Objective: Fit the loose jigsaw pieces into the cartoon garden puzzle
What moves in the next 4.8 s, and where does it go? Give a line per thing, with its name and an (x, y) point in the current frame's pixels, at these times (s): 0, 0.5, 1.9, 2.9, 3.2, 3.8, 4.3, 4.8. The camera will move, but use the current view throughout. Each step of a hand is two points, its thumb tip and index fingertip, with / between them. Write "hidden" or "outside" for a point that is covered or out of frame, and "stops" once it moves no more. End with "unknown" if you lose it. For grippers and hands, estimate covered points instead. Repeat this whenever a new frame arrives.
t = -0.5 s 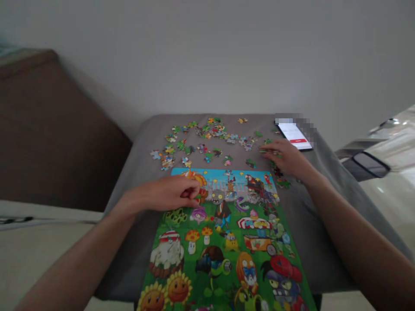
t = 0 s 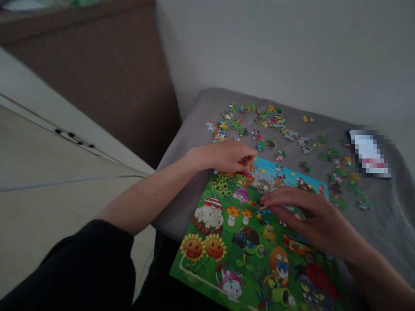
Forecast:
small orange-brown jigsaw piece: (261, 206) (207, 254) (211, 246) (222, 271) (223, 273) (222, 270) stops
left hand: (244, 170)/(241, 168) (245, 170)/(248, 173) (245, 171)/(247, 176) stops
right hand: (270, 210)/(259, 207) (205, 263)/(196, 260) (207, 254)/(202, 249) (229, 304)/(222, 279) outside/(221, 283) (213, 305)/(207, 260) (232, 277)/(225, 245) (223, 285)/(218, 252)

